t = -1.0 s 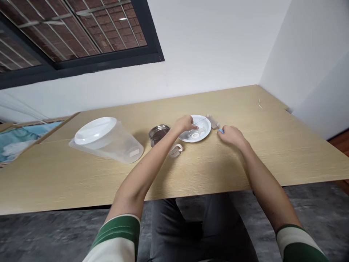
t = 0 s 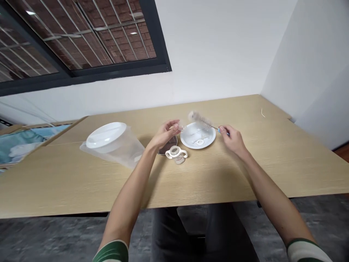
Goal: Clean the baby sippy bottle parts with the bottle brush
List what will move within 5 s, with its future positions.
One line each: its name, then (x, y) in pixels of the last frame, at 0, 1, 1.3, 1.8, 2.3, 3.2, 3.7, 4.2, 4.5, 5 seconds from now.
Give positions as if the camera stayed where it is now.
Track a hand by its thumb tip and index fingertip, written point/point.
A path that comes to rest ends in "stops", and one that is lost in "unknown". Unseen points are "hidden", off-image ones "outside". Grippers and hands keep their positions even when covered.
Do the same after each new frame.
bottle brush with blue handle: (208, 124) (197, 132) (198, 131) (198, 131) (199, 130) (197, 131) (196, 133) (195, 133) (195, 137) (194, 137)
clear plastic bottle cap: (179, 127) (171, 130) (169, 132) (170, 131) (166, 132) (167, 135) stops
left hand: (179, 125)/(179, 121) (170, 134)/(170, 128) (168, 135)/(169, 129) (170, 136)/(169, 127) (168, 136)/(169, 129) (170, 138)/(168, 130) (166, 136)/(166, 130) (163, 133)/(166, 134) stops
right hand: (220, 129)/(219, 130) (209, 142)/(206, 138) (210, 141)/(208, 138) (209, 140)/(208, 138) (210, 140)/(209, 137) (209, 142)/(207, 139) (209, 144)/(206, 140) stops

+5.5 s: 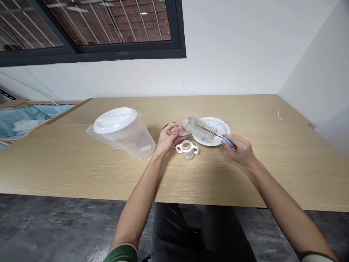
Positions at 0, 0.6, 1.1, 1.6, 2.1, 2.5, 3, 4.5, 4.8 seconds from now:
bottle brush with blue handle: (210, 132) (214, 130) (216, 128) (214, 129) (214, 129) (215, 129) (214, 129) (209, 138) (208, 138)
left hand: (179, 127)/(180, 126) (185, 136)/(180, 125) (184, 135)/(180, 124) (186, 137)/(181, 123) (188, 138)/(182, 127) (187, 137)/(181, 124) (186, 136)/(179, 123) (181, 133)/(180, 122) (188, 138)/(186, 125)

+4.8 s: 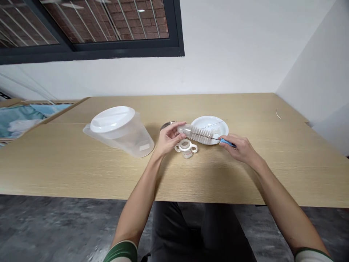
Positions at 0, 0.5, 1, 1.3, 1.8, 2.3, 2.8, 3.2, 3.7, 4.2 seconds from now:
right hand: (222, 144)/(219, 140) (224, 142)/(224, 143) (220, 145)/(224, 144) (219, 144)/(221, 144) (219, 146)/(221, 148) (220, 145)/(222, 145) (218, 145)/(225, 145) (216, 150)/(221, 146) (221, 143)/(223, 145) (219, 146)/(223, 146)

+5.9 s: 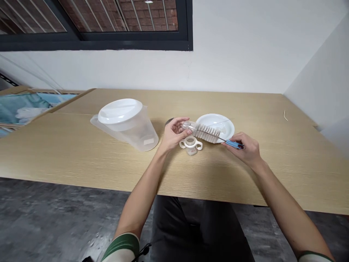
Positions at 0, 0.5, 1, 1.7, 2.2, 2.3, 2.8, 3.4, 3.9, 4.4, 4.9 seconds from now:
bottle brush with blue handle: (214, 136) (214, 137) (214, 136) (214, 135) (212, 136) (214, 137) (215, 136) (222, 122) (219, 123) stops
clear plastic bottle cap: (189, 127) (189, 127) (190, 130) (190, 130) (188, 127) (189, 128) (187, 126) (185, 121) (186, 123) stops
left hand: (192, 133)/(189, 120) (191, 133)/(188, 120) (193, 137)/(190, 123) (192, 137)/(190, 124) (191, 132)/(188, 122) (191, 134)/(189, 122) (187, 132)/(184, 117) (187, 128)/(180, 114) (189, 131)/(183, 118) stops
right hand: (225, 145)/(231, 143) (224, 145)/(229, 141) (226, 143)/(230, 141) (227, 143)/(230, 142) (226, 144)/(229, 143) (226, 143)/(228, 145) (228, 143)/(227, 144) (236, 139)/(230, 134) stops

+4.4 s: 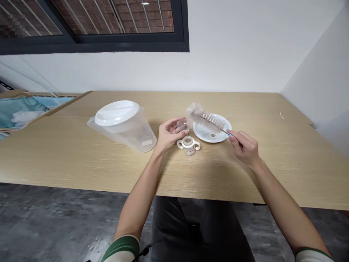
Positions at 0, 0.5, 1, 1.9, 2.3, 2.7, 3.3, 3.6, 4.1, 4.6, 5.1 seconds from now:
bottle brush with blue handle: (214, 124) (215, 125) (214, 125) (219, 123) (223, 120) (228, 117) (245, 108) (246, 108) (247, 107) (224, 117) (218, 121)
clear plastic bottle cap: (183, 125) (184, 124) (182, 124) (174, 121) (174, 122) stops
white bottle collar ring: (213, 135) (213, 135) (213, 135) (213, 135) (213, 135) (213, 135) (213, 135) (213, 135) (213, 134) (195, 118) (190, 124)
left hand: (189, 133)/(183, 120) (189, 133)/(183, 118) (187, 132)/(178, 115) (180, 123)/(173, 112) (174, 123)/(174, 116) (174, 126)/(174, 118) (197, 113)/(196, 119) (219, 132)/(209, 129) (218, 137)/(210, 130) (197, 124)/(195, 116) (191, 129)/(192, 121)
right hand: (231, 139)/(225, 132) (231, 138)/(226, 132) (230, 138)/(226, 132) (234, 135)/(228, 129) (237, 133)/(232, 128) (241, 130)/(236, 125) (254, 123)/(247, 122) (255, 123)/(248, 122) (256, 122)/(248, 122) (234, 131)/(231, 126) (231, 135)/(227, 127)

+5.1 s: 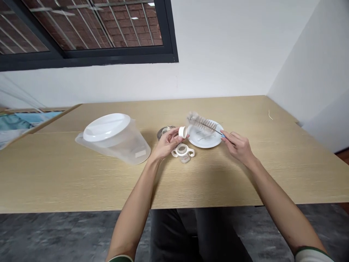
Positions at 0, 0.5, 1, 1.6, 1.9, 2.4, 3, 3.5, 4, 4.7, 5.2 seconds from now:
bottle brush with blue handle: (210, 127) (206, 133) (206, 132) (205, 135) (206, 134) (206, 135) (209, 133) stops
white bottle collar ring: (183, 132) (180, 132) (179, 132) stops
left hand: (184, 138)/(185, 128) (181, 138)/(180, 128) (178, 136)/(176, 127) (179, 137)/(174, 128) (180, 137)/(174, 126) (181, 138)/(175, 128) (183, 139)/(174, 127) (182, 138)/(174, 126) stops
right hand: (224, 140)/(220, 132) (220, 144)/(216, 136) (220, 145)/(215, 137) (219, 147)/(213, 140) (219, 146)/(214, 139) (219, 145)/(215, 139) (221, 144)/(217, 139) stops

